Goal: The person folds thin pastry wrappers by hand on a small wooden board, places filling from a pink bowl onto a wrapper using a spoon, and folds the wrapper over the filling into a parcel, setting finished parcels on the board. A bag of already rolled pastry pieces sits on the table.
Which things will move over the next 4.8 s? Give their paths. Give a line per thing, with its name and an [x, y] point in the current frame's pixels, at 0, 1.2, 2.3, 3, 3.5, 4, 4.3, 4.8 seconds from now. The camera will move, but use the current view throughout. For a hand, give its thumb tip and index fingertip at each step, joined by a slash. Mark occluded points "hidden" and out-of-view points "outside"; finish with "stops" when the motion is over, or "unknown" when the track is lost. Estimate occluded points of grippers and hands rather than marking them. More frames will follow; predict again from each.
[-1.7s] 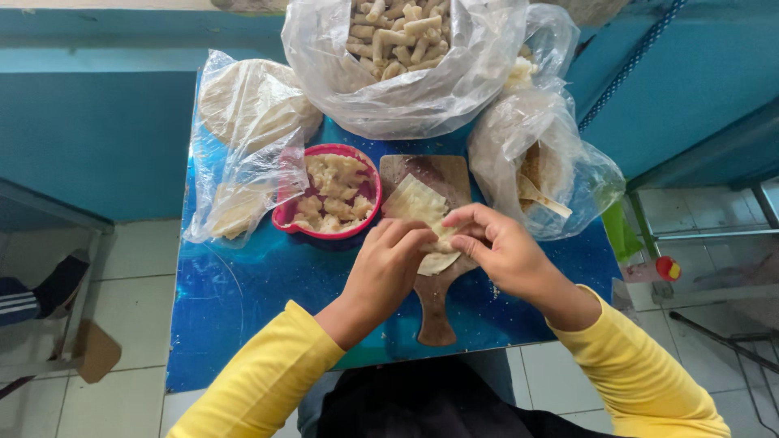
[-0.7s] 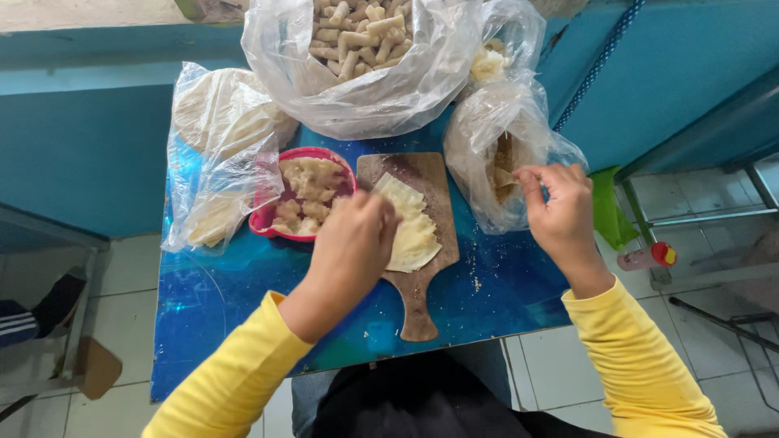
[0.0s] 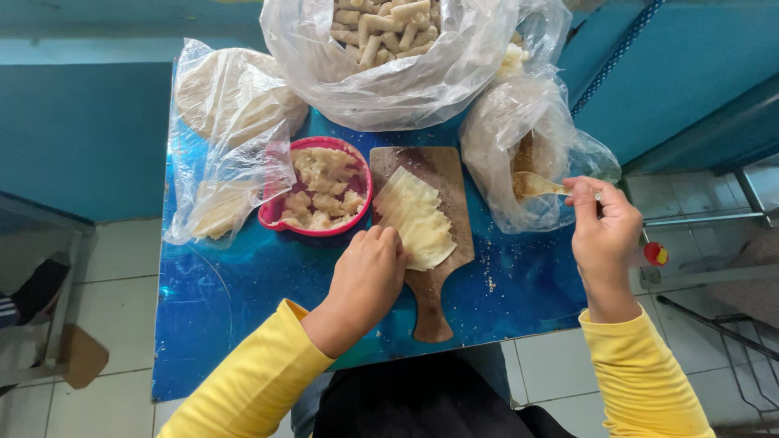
small cream plastic spoon: [544, 186] [447, 246] [532, 192] stops
pastry wrapper roll: [425, 241] [425, 241] [431, 244] [430, 256] [432, 250] [427, 244] [425, 243] [421, 240]
left hand: [407, 257]/[394, 252] [405, 260]/[403, 230] [425, 253]/[421, 226] [421, 275]/[431, 249] [423, 267]/[424, 255] [423, 247]/[416, 241] [405, 262]/[417, 246] [408, 249]/[410, 242]
right hand: [579, 181]/[568, 182] [480, 264]/[474, 255] [463, 254]/[468, 241] [450, 258]/[446, 247] [441, 256]/[440, 248] [436, 247]/[445, 246] [442, 253]/[434, 241] [432, 245]/[436, 240]

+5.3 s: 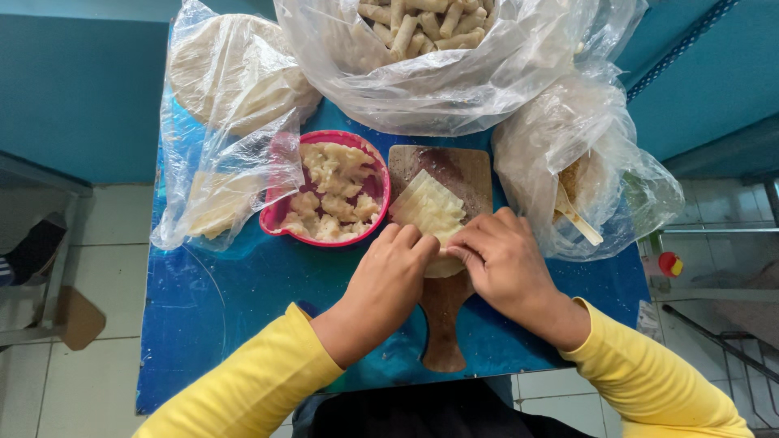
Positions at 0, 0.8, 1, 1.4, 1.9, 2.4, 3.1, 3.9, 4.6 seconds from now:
small cream plastic spoon: [575, 217] [575, 217] [575, 217] [575, 217] [575, 217] [578, 183] [607, 210] [474, 256] [557, 223]
pastry wrapper roll: [443, 251] [435, 232] [436, 221] [573, 134] hidden hidden hidden hidden hidden
left hand: [417, 266]/[430, 254] [419, 253]/[418, 238] [421, 249]/[413, 242] [413, 251]/[417, 246] [428, 253]/[413, 250] [420, 255]/[401, 249] [420, 258]/[412, 249] [419, 255]/[419, 235] [433, 254]/[440, 230]
right hand: [452, 250]/[454, 245] [463, 252]/[441, 229] [454, 231]/[438, 209] [572, 141]/[610, 153] [579, 205]/[610, 184] [577, 181]/[576, 168] [674, 219]/[659, 211] [502, 283]/[487, 275] [469, 261]/[472, 241]

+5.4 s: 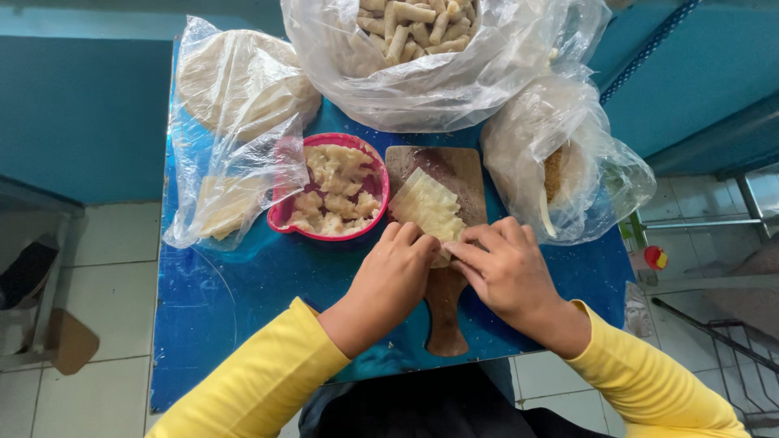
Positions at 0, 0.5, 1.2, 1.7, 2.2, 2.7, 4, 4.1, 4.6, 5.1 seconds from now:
small cream plastic spoon: [544, 213] [544, 213] [544, 213] [544, 213] [544, 213] [544, 213] [544, 213] [561, 191] [571, 186] [605, 188]
pastry wrapper roll: [443, 252] [439, 243] [434, 239] [434, 237] [432, 231] [424, 218] hidden hidden hidden hidden
left hand: [423, 263]/[434, 250] [425, 247]/[427, 238] [411, 251]/[423, 238] [409, 253]/[423, 237] [404, 250]/[414, 236] [396, 248]/[397, 237] [416, 242]/[404, 242] [411, 246]/[404, 245] [416, 243]/[412, 227] [418, 245]/[413, 227]
right hand: [461, 265]/[449, 247] [446, 238]/[456, 240] [444, 235]/[444, 232] [446, 245]/[444, 237] [442, 238]/[440, 227] [451, 231]/[431, 212] [544, 226]/[547, 207] [553, 204]/[556, 191] [577, 171]/[566, 171] [627, 184]/[613, 180]

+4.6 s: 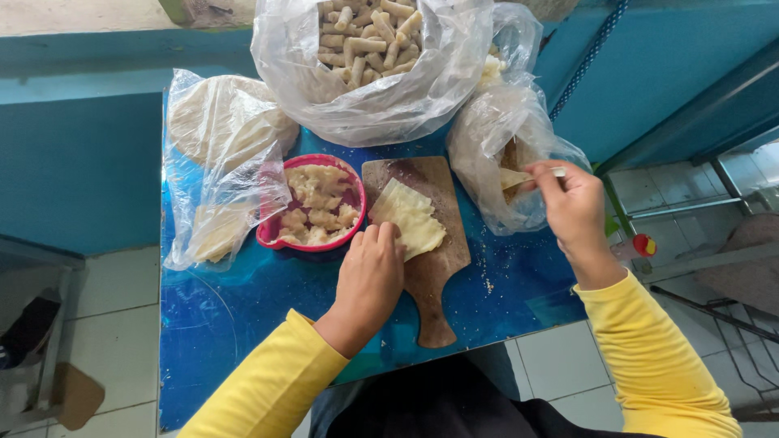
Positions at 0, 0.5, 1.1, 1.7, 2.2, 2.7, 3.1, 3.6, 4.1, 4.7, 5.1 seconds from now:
small cream plastic spoon: [526, 178] [553, 175] [553, 169] [459, 225] [448, 229] [447, 228] [457, 225] [455, 233] [552, 196] [527, 191] [527, 191]
left hand: [401, 250]/[394, 236] [402, 251]/[396, 235] [403, 253]/[398, 235] [400, 245]/[398, 228] [401, 244]/[399, 221] [412, 243]/[411, 208] [405, 247]/[394, 207] [413, 244]/[403, 204] [420, 269]/[401, 207] [410, 249]/[400, 204] [413, 251]/[407, 214]
right hand: [538, 167]/[529, 168] [583, 172]/[571, 171] [582, 163]/[572, 163] [485, 224]/[472, 219] [470, 233]/[461, 225] [467, 224]/[455, 219] [484, 219]/[472, 217] [477, 229]/[463, 227] [591, 197]/[579, 193] [489, 222]/[495, 217] [438, 243]/[445, 237]

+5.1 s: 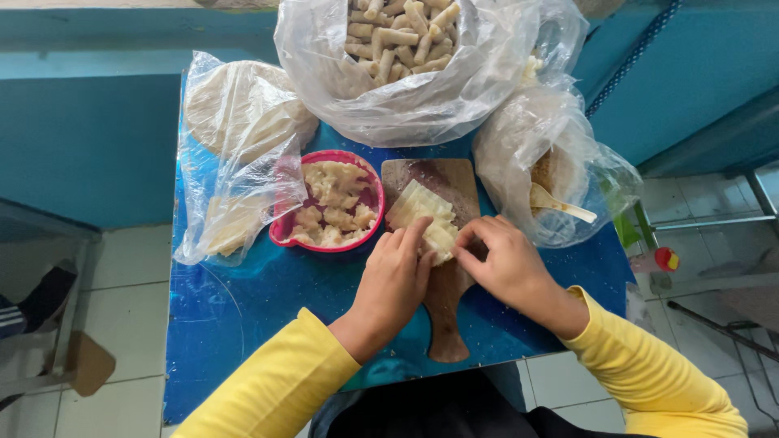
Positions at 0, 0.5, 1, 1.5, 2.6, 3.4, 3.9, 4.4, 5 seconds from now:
pastry wrapper roll: [438, 242] [439, 252] [438, 249] [430, 242] [427, 239] [427, 225] [423, 209] [461, 86] hidden
left hand: [429, 255]/[426, 217] [421, 265]/[430, 252] [425, 263]/[429, 252] [420, 247]/[420, 236] [407, 253]/[418, 236] [405, 248]/[411, 229] [399, 243]/[403, 226] [410, 237]/[409, 197] [401, 213]/[398, 189]
right hand: [456, 249]/[464, 243] [453, 259]/[450, 241] [454, 259]/[448, 244] [440, 245]/[445, 237] [435, 242]/[434, 237] [435, 227]/[430, 224] [433, 214]/[423, 196] [470, 108]/[494, 94] [553, 209]/[568, 190]

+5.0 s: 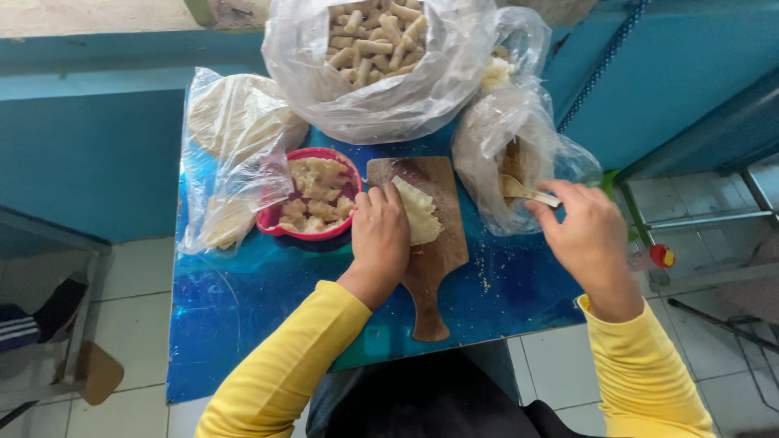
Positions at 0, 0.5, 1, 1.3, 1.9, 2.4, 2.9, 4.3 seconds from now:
small cream plastic spoon: [531, 193] [519, 185] [537, 188] [497, 213] [433, 255] [448, 250] [509, 188] [509, 188]
stack of thin pastry wrappers: [416, 212] [417, 215] [424, 243] [415, 242] stops
left hand: [391, 212]/[387, 191] [394, 204]/[401, 172] [403, 230]/[409, 208] [394, 242]/[397, 237] [397, 269]/[384, 267] [403, 268]/[400, 253] [421, 258]/[421, 234] [418, 271]/[422, 264]
right hand: [529, 202]/[542, 184] [529, 175]/[520, 176] [575, 181]/[559, 183] [539, 208]/[523, 210] [460, 278]/[452, 266] [480, 280]/[471, 271] [503, 232]/[517, 206] [442, 263]/[439, 256]

